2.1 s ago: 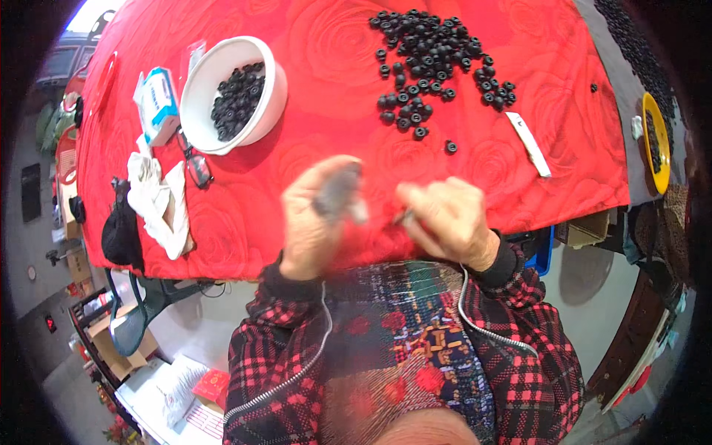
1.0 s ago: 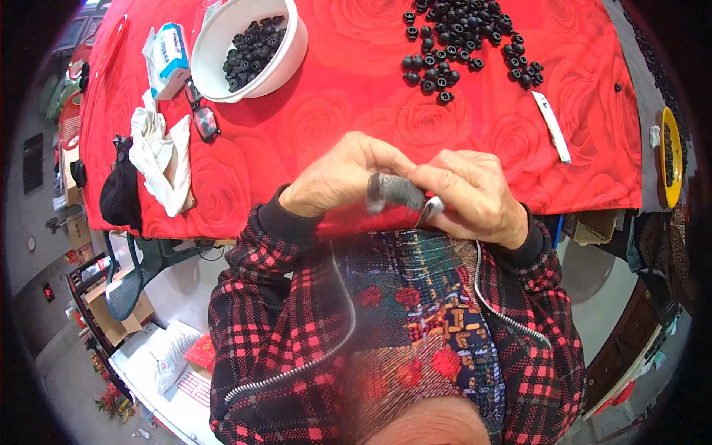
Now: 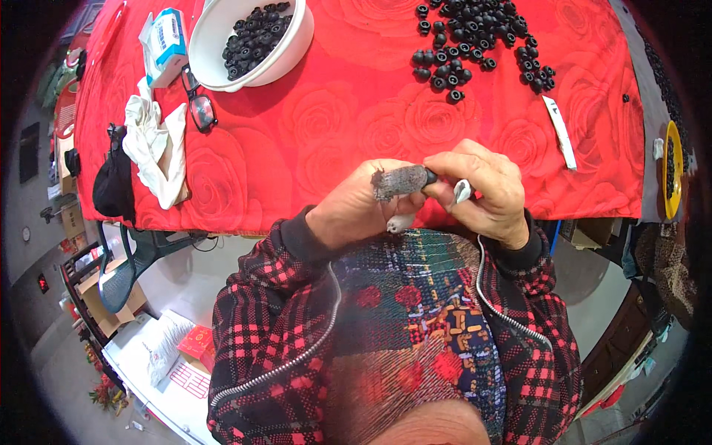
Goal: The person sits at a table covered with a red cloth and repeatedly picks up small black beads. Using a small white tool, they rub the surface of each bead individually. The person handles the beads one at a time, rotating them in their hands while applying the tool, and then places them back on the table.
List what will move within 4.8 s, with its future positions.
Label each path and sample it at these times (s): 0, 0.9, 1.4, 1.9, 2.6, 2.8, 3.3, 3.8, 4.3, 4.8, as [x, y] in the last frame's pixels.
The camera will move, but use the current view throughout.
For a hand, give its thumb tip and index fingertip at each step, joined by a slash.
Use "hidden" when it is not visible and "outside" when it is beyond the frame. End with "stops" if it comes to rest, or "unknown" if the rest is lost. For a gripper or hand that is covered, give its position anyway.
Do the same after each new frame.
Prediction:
small blade with white wrapped handle: [462, 191] [446, 161] [444, 163] [442, 165] [436, 160] [436, 195] [441, 152] [431, 153] stops
small black bead: [429, 176] [433, 171] [433, 174] [433, 174] [430, 170] [421, 166] [422, 162] stops
left hand: [415, 178]/[427, 180] [418, 177]/[435, 165] [416, 178]/[433, 167] [413, 173]/[431, 164] [410, 167]/[429, 159] [408, 164]/[424, 161] [404, 159]/[422, 154] stops
right hand: [434, 187]/[434, 161] [450, 167]/[438, 157] [449, 167]/[435, 166] [447, 168]/[435, 164] [443, 162]/[436, 161] [443, 199]/[437, 194] [447, 152]/[437, 154] [438, 156]/[433, 157] stops

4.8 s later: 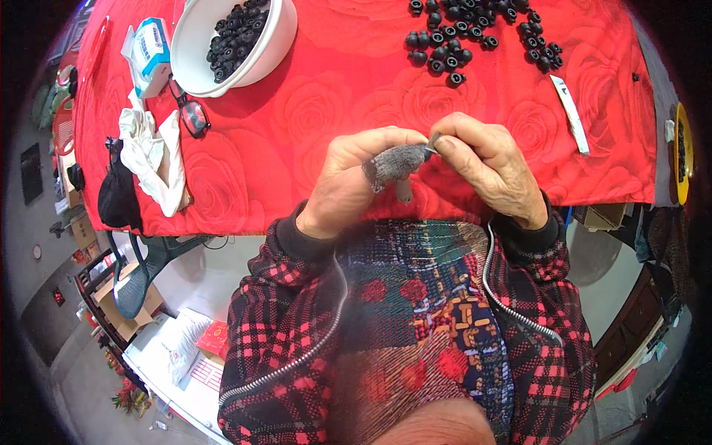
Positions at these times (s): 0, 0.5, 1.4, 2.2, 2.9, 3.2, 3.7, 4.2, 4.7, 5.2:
small blade with white wrapped handle: [434, 142] [435, 148] [445, 192] [465, 166] [468, 204] [451, 152] [441, 148] [440, 153] [433, 167] [440, 140]
small black bead: [425, 152] [424, 151] [417, 146] [421, 154] [424, 168] [427, 166] [427, 160] [426, 165] [414, 152] [424, 154]
left hand: [406, 154]/[425, 145] [405, 149]/[422, 143] [404, 164]/[418, 140] [388, 150]/[406, 136] [405, 166]/[426, 158] [402, 169]/[426, 154] [400, 165]/[423, 144] [400, 160]/[426, 151] [396, 152]/[417, 146] [401, 153]/[422, 142]
right hand: [442, 142]/[435, 144] [441, 149]/[435, 152] [435, 175]/[428, 143] [419, 169]/[421, 144] [430, 183]/[433, 156] [455, 162]/[440, 143] [447, 157]/[432, 145] [447, 159]/[435, 149] [442, 175]/[430, 167] [446, 148]/[435, 135]

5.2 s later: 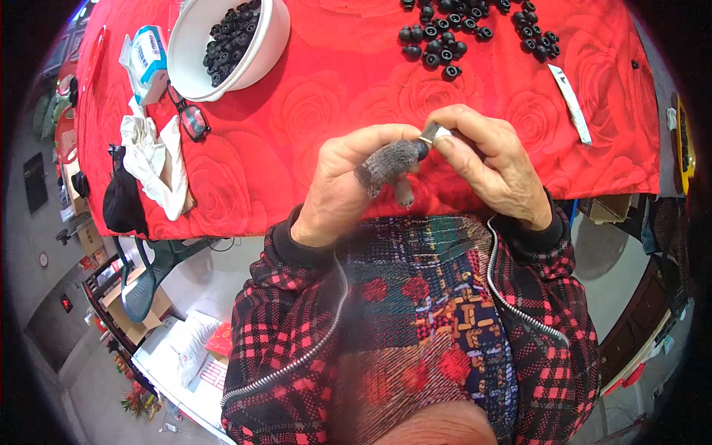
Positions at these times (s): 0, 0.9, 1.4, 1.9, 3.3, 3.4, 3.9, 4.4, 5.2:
small blade with white wrapped handle: [436, 133] [438, 137] [440, 139] [438, 144] [444, 192] [448, 208] [440, 167] [433, 158] [428, 137]
small black bead: [421, 149] [423, 150] [425, 151] [423, 154] [416, 160] [418, 165] [413, 184] [412, 172] [409, 149]
left hand: [397, 148]/[418, 137] [399, 147]/[424, 137] [401, 149]/[423, 139] [402, 149]/[422, 140] [403, 168]/[419, 152] [404, 176]/[422, 159] [394, 193]/[412, 169] [393, 179]/[412, 158] [390, 153]/[410, 139]
right hand: [442, 141]/[431, 129] [443, 145]/[432, 133] [445, 147]/[434, 135] [446, 152]/[435, 138] [422, 176]/[422, 151] [420, 186]/[425, 162] [441, 180]/[431, 152] [436, 173]/[426, 149] [432, 152]/[423, 131]

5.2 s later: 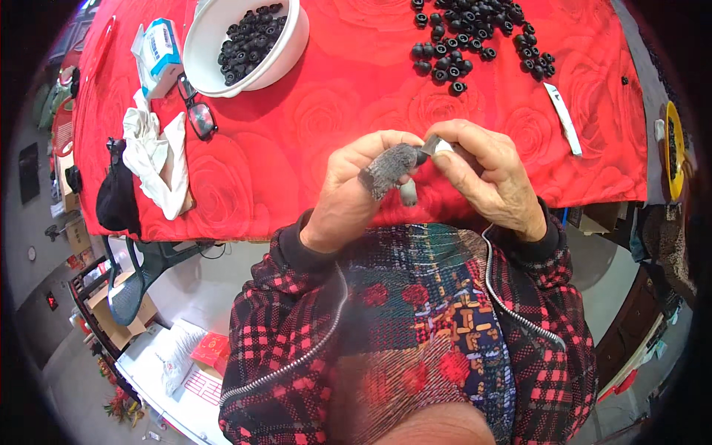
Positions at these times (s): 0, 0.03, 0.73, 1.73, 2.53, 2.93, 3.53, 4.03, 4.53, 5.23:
small blade with white wrapped handle: [437, 146] [439, 145] [437, 194] [442, 81] [459, 150] [471, 169] [493, 200] [486, 149] [462, 145] [459, 141]
small black bead: [457, 88] [457, 88] [457, 88] hidden [423, 153] [431, 169] [447, 154] [442, 152] stops
left hand: [403, 158]/[420, 147] [403, 158]/[419, 147] [401, 150]/[415, 145] [222, 61]/[212, 50] [403, 152]/[418, 140] [420, 172]/[436, 169] [431, 175]/[448, 152] [431, 163]/[444, 142] [428, 164]/[441, 138] [424, 155]/[440, 137]
right hand: [441, 159]/[433, 140] [441, 157]/[433, 138] [437, 198]/[427, 182] [446, 87]/[464, 84] [426, 164]/[422, 143] [432, 183]/[432, 158] [445, 171]/[454, 139] [486, 164]/[470, 127] [468, 153]/[455, 134] [462, 148]/[454, 132]

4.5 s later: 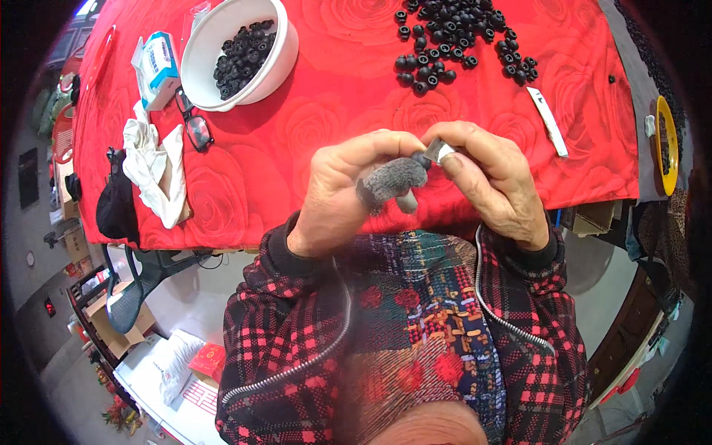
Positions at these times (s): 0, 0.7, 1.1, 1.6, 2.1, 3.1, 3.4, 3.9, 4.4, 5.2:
small blade with white wrapped handle: [441, 151] [438, 148] [434, 146] [422, 214] [425, 137] [443, 191] [429, 173] [456, 195] [445, 158] [443, 202]
small black bead: [422, 161] [421, 158] [420, 157] [397, 134] [410, 151] [384, 130] [407, 154] [415, 165] [409, 148] [414, 171]
left hand: [407, 171]/[420, 146] [403, 163]/[420, 145] [402, 161]/[418, 146] [384, 140]/[398, 128] [391, 155]/[406, 138] [362, 136]/[385, 122] [383, 151]/[409, 150] [393, 176]/[410, 158] [400, 168]/[399, 138] [400, 180]/[416, 166]
right hand: [446, 159]/[434, 142] [441, 155]/[433, 140] [440, 152]/[432, 140] [429, 211]/[423, 203] [432, 141]/[424, 134] [428, 203]/[419, 185] [417, 175]/[409, 140] [417, 183]/[423, 164] [404, 166]/[412, 146] [410, 190]/[414, 157]

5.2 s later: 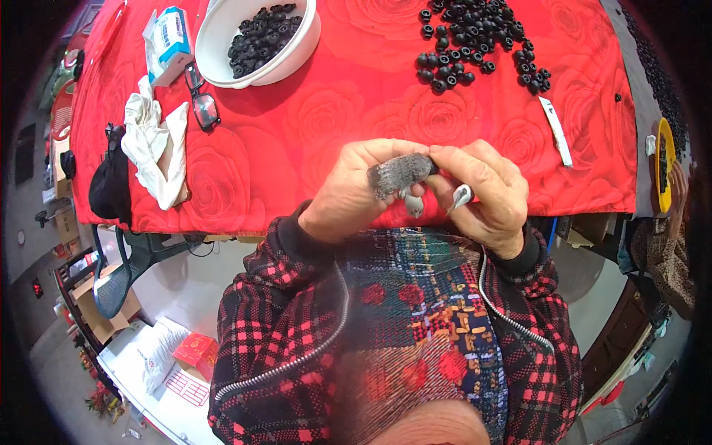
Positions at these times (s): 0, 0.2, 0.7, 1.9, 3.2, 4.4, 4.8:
small blade with white wrapped handle: [461, 197] [455, 210] [454, 150] [447, 148] [440, 185] [440, 139] [461, 147]
small black bead: [431, 165] [433, 162] [435, 158] [433, 157] [425, 147] [429, 148] [416, 135]
left hand: [418, 173]/[434, 161] [420, 177]/[432, 152] [414, 158]/[432, 141] [414, 152]/[430, 147] [416, 157]/[430, 154] [411, 147]/[426, 138] [403, 135]/[421, 137]
right hand: [427, 183]/[437, 149] [431, 185]/[446, 153] [457, 159]/[444, 139] [451, 156]/[443, 141] [429, 172]/[435, 143] [446, 147]/[440, 136] [441, 162]/[444, 137]

